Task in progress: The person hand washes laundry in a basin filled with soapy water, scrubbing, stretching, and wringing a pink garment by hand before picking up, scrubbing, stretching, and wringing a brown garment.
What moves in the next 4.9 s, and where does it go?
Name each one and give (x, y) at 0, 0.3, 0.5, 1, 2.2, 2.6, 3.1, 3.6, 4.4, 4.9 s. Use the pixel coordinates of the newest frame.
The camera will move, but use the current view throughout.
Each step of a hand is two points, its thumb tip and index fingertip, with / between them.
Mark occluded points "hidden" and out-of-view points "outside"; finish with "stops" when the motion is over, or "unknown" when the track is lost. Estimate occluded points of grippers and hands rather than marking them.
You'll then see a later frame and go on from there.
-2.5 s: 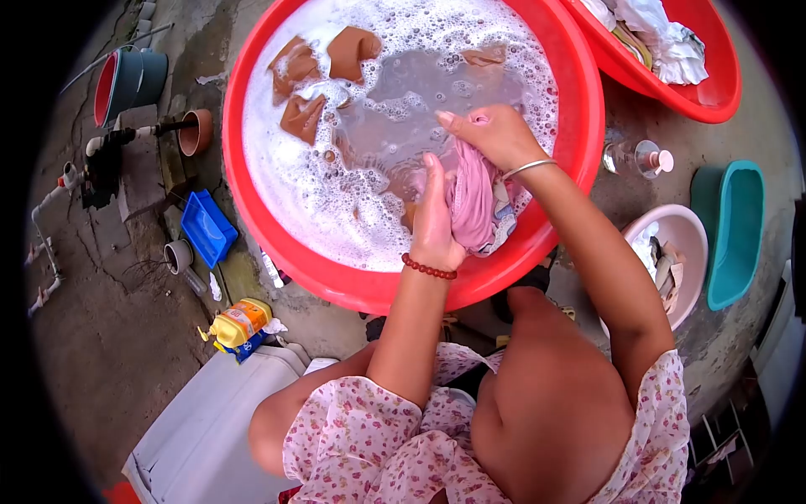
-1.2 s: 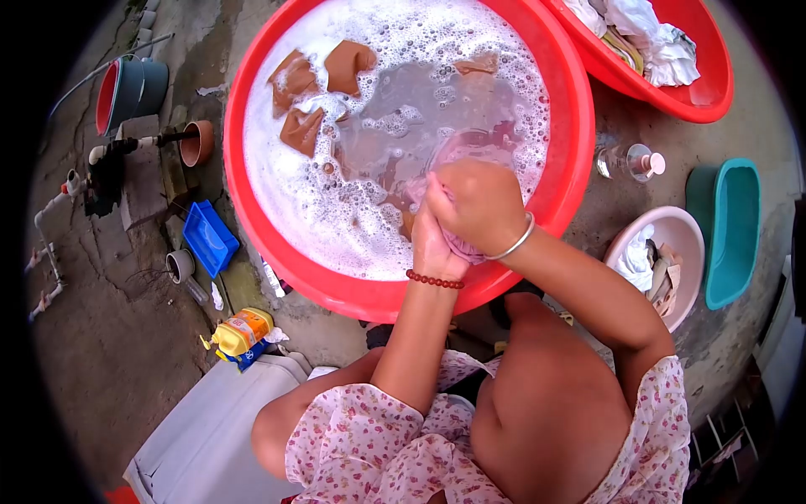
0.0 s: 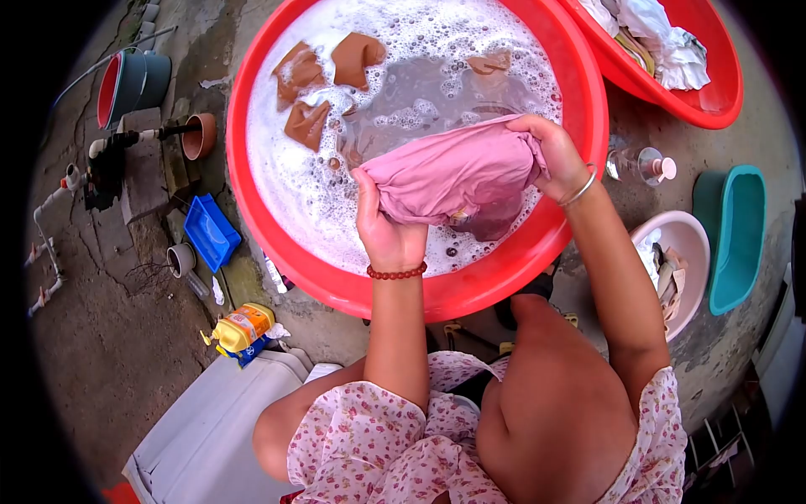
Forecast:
pink garment: (453, 174) (430, 171) (464, 180) (473, 227) (469, 221) (469, 190) (479, 176) (474, 183) (444, 173) (461, 188)
left hand: (354, 172)/(394, 146) (357, 169)/(401, 139) (412, 185)/(453, 184) (441, 180)/(477, 172) (425, 176)/(469, 170) (419, 171)/(444, 159) (436, 191)/(464, 189) (438, 190)/(463, 175) (375, 164)/(380, 157) (411, 165)/(426, 156)
right hand: (508, 121)/(487, 126) (458, 193)/(461, 167) (412, 235)/(433, 230) (439, 173)/(457, 184) (425, 163)/(460, 165) (457, 132)/(476, 142) (428, 203)/(448, 215) (415, 226)/(440, 226) (471, 171)/(457, 146) (417, 245)/(422, 229)

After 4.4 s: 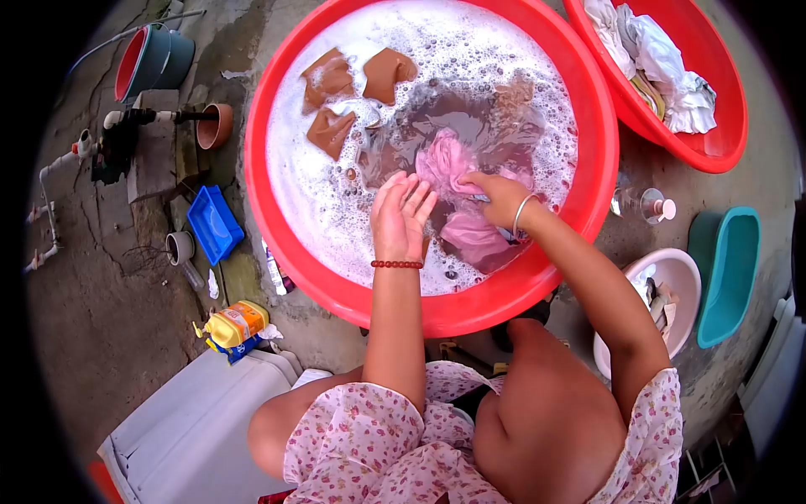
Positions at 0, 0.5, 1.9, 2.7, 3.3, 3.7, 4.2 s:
pink garment: (460, 195) (479, 213) (458, 174) (474, 233) (508, 186) (457, 199) (493, 173)
left hand: (399, 179)/(402, 173) (433, 185)/(447, 177) (417, 185)/(409, 171) (446, 194)/(471, 182) (441, 200)/(457, 190) (404, 180)/(427, 175) (464, 193)/(499, 191)
right hand: (485, 197)/(474, 171) (435, 263)/(440, 248) (481, 191)/(474, 176) (450, 193)/(463, 196) (453, 218)/(463, 219) (486, 150)/(503, 154) (480, 203)/(486, 188)

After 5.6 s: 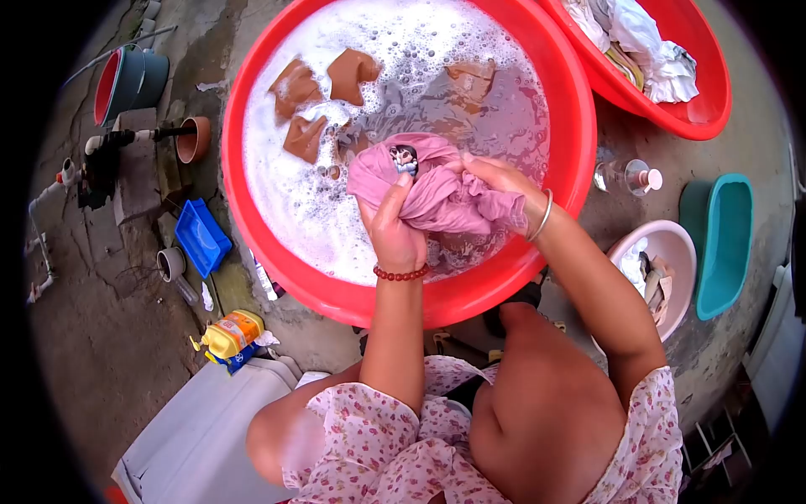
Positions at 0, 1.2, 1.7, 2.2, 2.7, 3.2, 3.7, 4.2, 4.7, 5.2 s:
pink garment: (431, 186) (424, 175) (427, 188) (446, 206) (440, 173) (426, 157) (429, 192) (419, 192) (443, 188) (436, 161)
left hand: (408, 176)/(391, 154) (364, 171)/(392, 142) (419, 177)/(451, 174) (420, 184)/(444, 172) (397, 174)/(411, 158) (416, 178)/(447, 191) (409, 165)/(436, 158) (416, 178)/(432, 184) (455, 184)/(461, 159) (411, 173)/(442, 180)
right hand: (459, 157)/(446, 165) (466, 158)/(429, 158) (420, 235)/(431, 223) (430, 186)/(450, 186) (462, 138)/(476, 148) (458, 176)/(458, 158) (429, 191)/(447, 187) (425, 201)/(439, 197) (458, 187)/(429, 200) (437, 258)/(429, 246)

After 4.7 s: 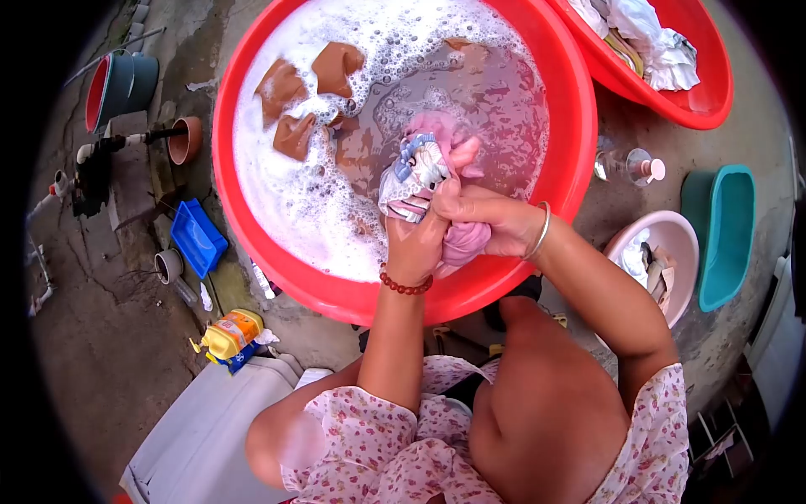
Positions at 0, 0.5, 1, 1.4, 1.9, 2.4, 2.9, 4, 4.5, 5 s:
pink garment: (435, 183) (425, 153) (421, 166) (423, 165) (450, 174) (447, 146) (440, 194) (467, 205) (529, 132) outside
left hand: (447, 178)/(453, 151) (399, 168)/(433, 174) (455, 197)/(449, 201) (407, 165)/(417, 153) (403, 170)/(420, 155) (419, 171)/(445, 179) (389, 183)/(420, 157) (466, 211)/(444, 207) (432, 177)/(405, 157) (400, 208)/(377, 194)
right hand: (450, 182)/(421, 195) (431, 255)/(423, 242) (437, 194)/(442, 154) (412, 202)/(418, 183) (458, 119)/(479, 135) (471, 162)/(461, 133) (449, 121)/(445, 113) (480, 160)/(470, 169) (571, 86)/(553, 82) (589, 70)/(567, 66)

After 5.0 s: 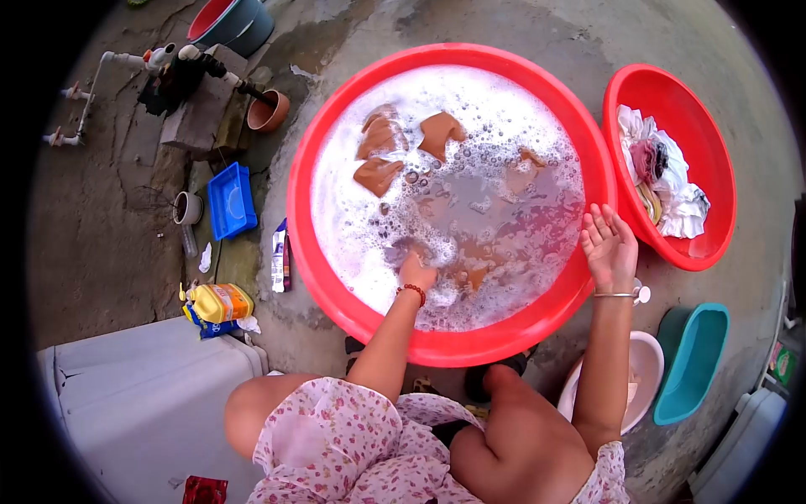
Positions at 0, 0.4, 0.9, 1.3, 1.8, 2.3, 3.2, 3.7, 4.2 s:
brown garment: (401, 157) (447, 245) (449, 231) (503, 245) (466, 218) (401, 231) (449, 204) (456, 207) (407, 214)
left hand: (433, 268)/(418, 249) (517, 316)/(522, 315) (420, 233)/(393, 219) (443, 259)/(434, 251) (473, 241)/(471, 231) (252, 237)/(261, 213) (465, 216)/(498, 223) (431, 218)/(445, 225) (301, 219)/(330, 182)
right hand: (618, 214)/(604, 207) (490, 267)/(502, 247) (528, 273)/(522, 271) (604, 337)/(597, 324) (552, 261)/(568, 217) (526, 260)/(538, 205) (432, 301)/(435, 289) (513, 258)/(523, 257) (494, 230)/(501, 237)

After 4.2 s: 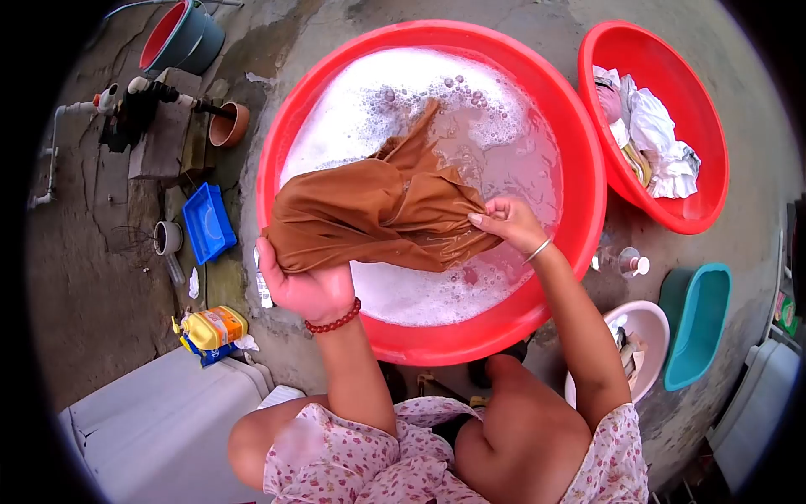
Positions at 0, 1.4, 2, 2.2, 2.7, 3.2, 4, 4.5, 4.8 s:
brown garment: (378, 212) (433, 232) (413, 243) (416, 247) (451, 235) (458, 237) (451, 238) (469, 248) (456, 253)
left hand: (260, 243)/(284, 197) (436, 248)/(431, 257) (450, 244)/(452, 231) (461, 252)/(462, 244) (464, 236)/(467, 248) (495, 244)/(486, 236) (470, 237)/(470, 232) (468, 225)/(477, 240) (470, 239)/(493, 240)
right hand: (474, 214)/(483, 220) (483, 239)/(482, 234) (500, 241)/(500, 237) (518, 231)/(521, 228) (512, 241)/(505, 221) (538, 241)/(534, 229) (541, 266)/(546, 265) (522, 234)/(520, 242) (475, 232)/(486, 251)

